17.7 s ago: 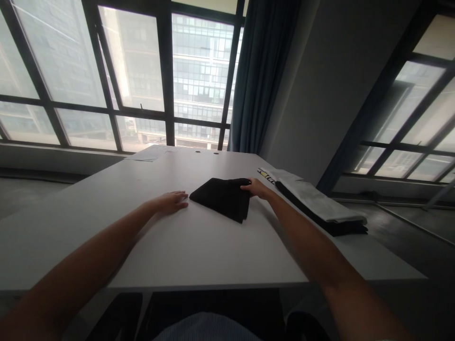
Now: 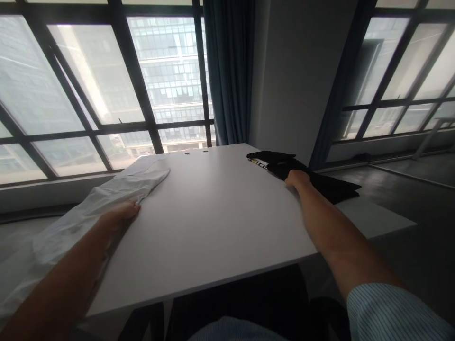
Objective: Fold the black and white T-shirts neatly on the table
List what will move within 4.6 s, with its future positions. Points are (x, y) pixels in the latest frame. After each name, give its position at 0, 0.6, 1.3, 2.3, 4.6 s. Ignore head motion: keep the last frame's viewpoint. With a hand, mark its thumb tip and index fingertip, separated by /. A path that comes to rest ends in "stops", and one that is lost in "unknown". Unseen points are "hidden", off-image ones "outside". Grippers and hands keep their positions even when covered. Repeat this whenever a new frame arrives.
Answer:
plain black T-shirt: (272, 156) (272, 156) (272, 156) (272, 156) (252, 153)
large white T-shirt: (100, 204) (81, 231) stops
second plain black T-shirt: hidden (209, 208) (202, 190) (199, 218) (133, 177)
left hand: (147, 205)/(140, 204) (193, 218)/(194, 208) (174, 186)/(169, 190) (196, 207)/(199, 211) (146, 192)/(137, 195)

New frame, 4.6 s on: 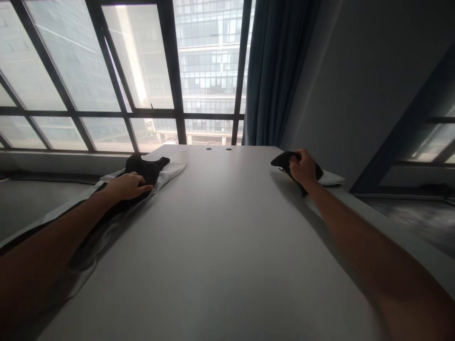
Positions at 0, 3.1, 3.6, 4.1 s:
plain black T-shirt: (294, 166) hidden (100, 204) (100, 204)
small white T-shirt: (329, 178) (318, 172) (312, 172) (214, 222)
right hand: (291, 158)/(291, 155) (306, 180)/(306, 179) (312, 171)/(306, 168) (224, 205)/(221, 195)

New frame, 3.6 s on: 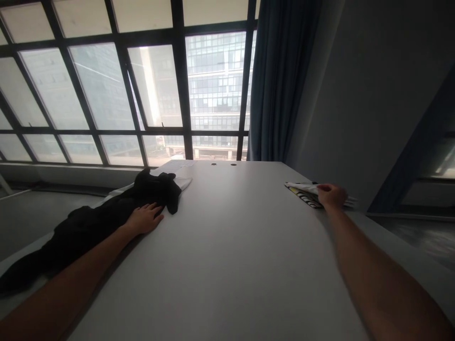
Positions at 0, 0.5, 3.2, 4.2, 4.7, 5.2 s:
small white T-shirt: (318, 191) (215, 243) (104, 220) hidden hidden hidden
black T-shirt with yellow and white print: (304, 196) (304, 196) (210, 237) (92, 231) (122, 215) hidden
left hand: (162, 215)/(161, 208) (207, 239)/(205, 233) (212, 242)/(220, 235) (110, 194)/(101, 191) (150, 214)/(142, 209) unknown
right hand: (319, 190)/(313, 187) (226, 226)/(223, 214) (223, 256)/(220, 254) (218, 211)/(215, 203) (281, 223)/(279, 221) (289, 224)/(286, 218)

